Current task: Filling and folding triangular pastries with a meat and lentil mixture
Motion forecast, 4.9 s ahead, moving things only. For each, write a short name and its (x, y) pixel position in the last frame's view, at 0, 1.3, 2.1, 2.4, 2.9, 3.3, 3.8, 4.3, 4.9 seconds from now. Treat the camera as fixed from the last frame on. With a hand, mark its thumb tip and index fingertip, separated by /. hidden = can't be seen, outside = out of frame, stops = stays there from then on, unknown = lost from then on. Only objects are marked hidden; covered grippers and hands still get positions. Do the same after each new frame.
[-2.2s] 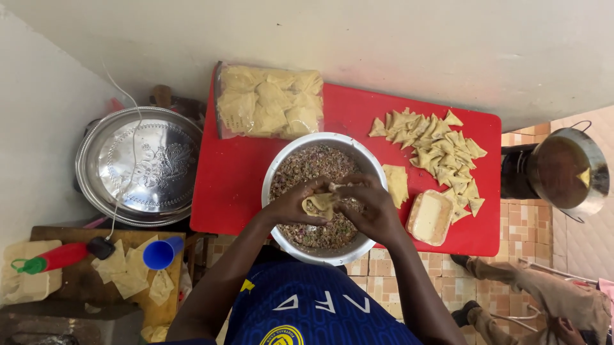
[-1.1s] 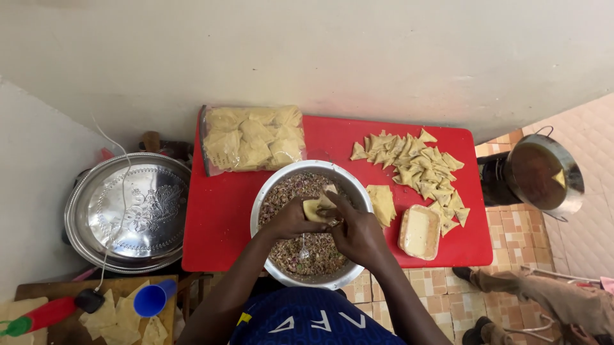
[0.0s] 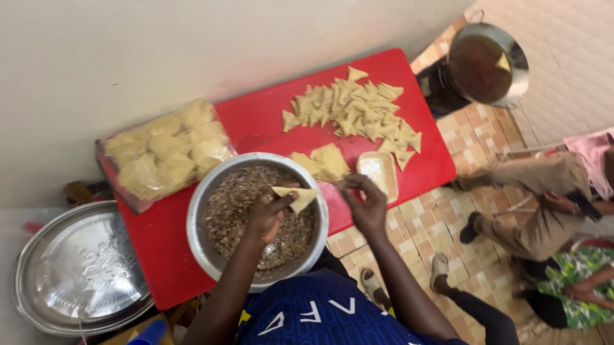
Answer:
triangular filled pastry: (297, 197) (280, 219) (326, 146) (287, 108) (286, 117) stops
triangular filled pastry: hidden hidden hidden hidden (324, 165) (328, 133) (270, 188) (231, 208) (222, 225)
left hand: (299, 195)/(298, 185) (296, 219)/(288, 197) (330, 151)/(328, 151) (315, 121)/(297, 111) (293, 157)/(285, 148) (305, 187)/(304, 171) (263, 207)/(251, 185) (234, 211)/(213, 199) (236, 254)/(215, 213)
right hand: (342, 189)/(345, 177) (280, 252)/(285, 220) (365, 185)/(372, 175) (349, 176)/(345, 174) (337, 178)/(332, 168) (329, 152)/(324, 147) (273, 195)/(274, 178) (241, 213)/(239, 203) (205, 220)/(201, 214)

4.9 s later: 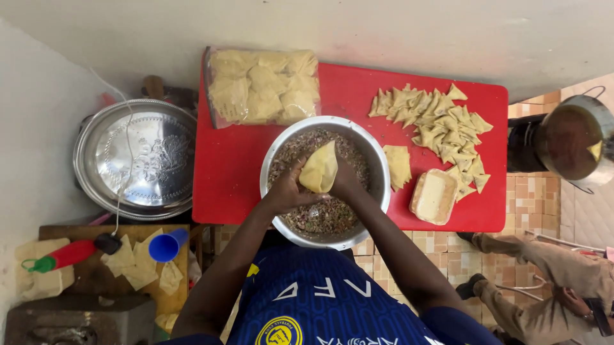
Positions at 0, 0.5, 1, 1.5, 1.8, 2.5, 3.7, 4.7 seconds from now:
triangular filled pastry: (319, 169) (303, 167) (282, 161) (296, 160) (322, 165) (343, 186) (338, 157) (376, 171)
metal spoon: hidden hidden (314, 197) (340, 185) (337, 168) hidden (332, 198) (332, 198)
left hand: (321, 200)/(317, 156) (317, 200)/(315, 160) (309, 193)/(307, 169) (300, 178)/(293, 137) (326, 189)/(327, 150) (348, 205)/(352, 176) (354, 174)/(361, 161) (377, 168)/(375, 166)
right hand: (315, 156)/(311, 150) (326, 189)/(329, 190) (321, 197)/(315, 195) (363, 196)/(356, 188) (355, 180)/(354, 170) (351, 159)/(353, 149) (355, 162)/(355, 146) (431, 204)/(438, 193)

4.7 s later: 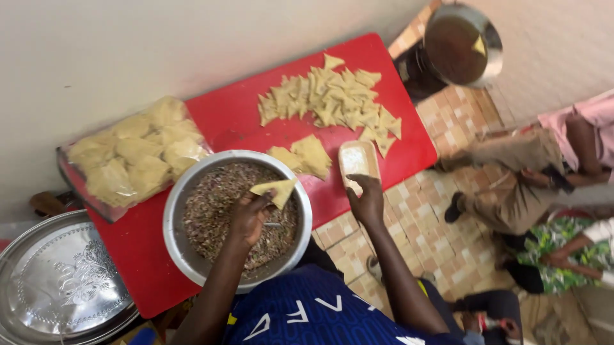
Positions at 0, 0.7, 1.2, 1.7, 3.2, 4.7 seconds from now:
triangular filled pastry: (277, 191) (278, 195) (281, 202) (293, 184) (262, 110) (262, 110)
triangular filled pastry: hidden hidden hidden hidden (290, 171) (184, 242)
left hand: (274, 190)/(274, 187) (283, 197)/(285, 181) (285, 208)/(280, 187) (304, 199)/(293, 170) (283, 176)/(281, 152) (204, 260)/(178, 224)
right hand: (348, 189)/(347, 177) (343, 189)/(358, 185) (264, 243)/(269, 209) (297, 200)/(311, 178) (299, 166)/(300, 156) (250, 229)/(252, 222)

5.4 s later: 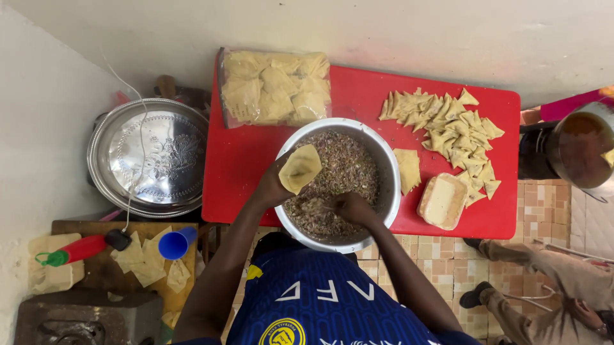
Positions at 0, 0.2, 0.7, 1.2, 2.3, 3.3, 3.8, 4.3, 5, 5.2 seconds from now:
triangular filled pastry: (300, 169) (306, 169) (333, 179) (324, 178) (338, 167) (392, 183) (403, 178) (388, 176) (397, 175) (420, 178)
metal spoon: (322, 205) (341, 188) (341, 179) (336, 185) hidden (338, 210) stops
left hand: (305, 186)/(305, 153) (308, 187)/(307, 153) (334, 199)/(342, 167) (323, 194)/(331, 165) (343, 193)/(344, 179) (387, 183)/(388, 175) (404, 182)/(402, 169) (387, 181)/(394, 161) (393, 165)/(394, 158) (422, 186)/(422, 159)
right hand: (334, 208)/(330, 207) (363, 199)/(356, 193) (360, 187)/(357, 184) (359, 191)/(353, 192) (356, 193)/(345, 160) (402, 192)/(416, 179) (424, 219)/(432, 210) (443, 194)/(461, 205) (399, 196)/(419, 197) (418, 195)/(438, 181)

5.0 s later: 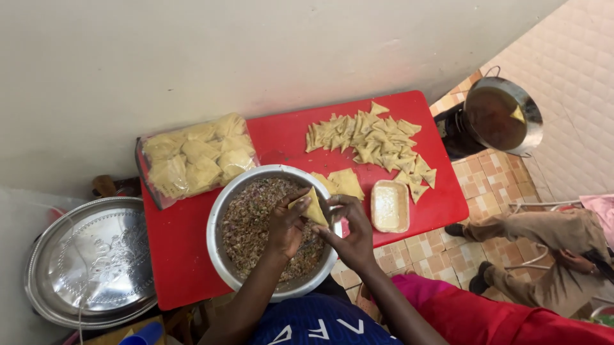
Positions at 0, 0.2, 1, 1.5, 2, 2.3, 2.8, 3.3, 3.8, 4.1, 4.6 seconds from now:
triangular filled pastry: (311, 207) (340, 200) (329, 121) (320, 121) stops
triangular filled pastry: hidden hidden hidden (348, 181) (349, 175) (323, 192) (298, 203) (275, 226) (232, 228) (223, 229) (239, 227)
metal spoon: (296, 251) (296, 251) (296, 251) (296, 251) (296, 251) (296, 251) (296, 251) hidden hidden hidden (280, 217)
left hand: (308, 198)/(310, 191) (343, 207)/(337, 182) (336, 117)/(324, 122) (333, 161)/(330, 154) (320, 215)/(323, 208) (321, 197)/(318, 183) (293, 212)/(284, 199) (279, 259)/(269, 215) (253, 250)/(248, 230) (239, 245)/(233, 226) (225, 228)/(233, 205)
right hand: (313, 228)/(332, 222) (343, 216)/(357, 198) (381, 216)/(378, 205) (351, 205)/(347, 195) (366, 176)/(364, 167) (348, 184)/(348, 177) (311, 204)/(313, 188) (276, 208)/(272, 195) (290, 252)/(290, 250) (277, 250)/(273, 243) (285, 227)/(283, 218)

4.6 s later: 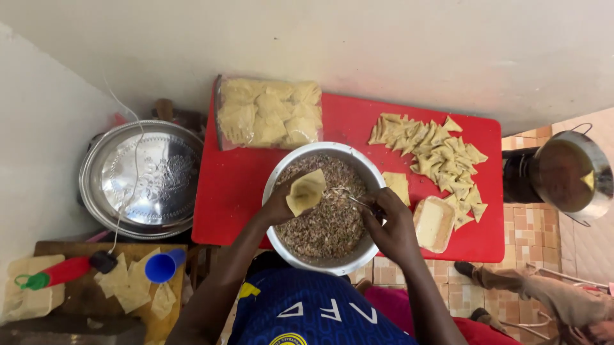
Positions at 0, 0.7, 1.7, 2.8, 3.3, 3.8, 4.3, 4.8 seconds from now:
triangular filled pastry: (306, 192) (306, 192) (328, 208) (365, 209) (382, 207) (382, 192) (383, 203) (388, 186)
metal spoon: (347, 196) (318, 248) hidden hidden hidden hidden hidden hidden
left hand: (299, 188)/(309, 170) (298, 190)/(311, 176) (340, 224)/(339, 205) (375, 227)/(379, 218) (390, 204)/(389, 200) (392, 192)/(388, 181) (387, 208)/(391, 186) (391, 180)/(386, 165)
right hand: (360, 208)/(361, 199) (331, 243)/(332, 240) (349, 192)/(357, 179) (388, 215)/(386, 201) (423, 212)/(423, 209) (414, 233)/(419, 231) (438, 211)/(449, 201) (387, 199)/(412, 182)

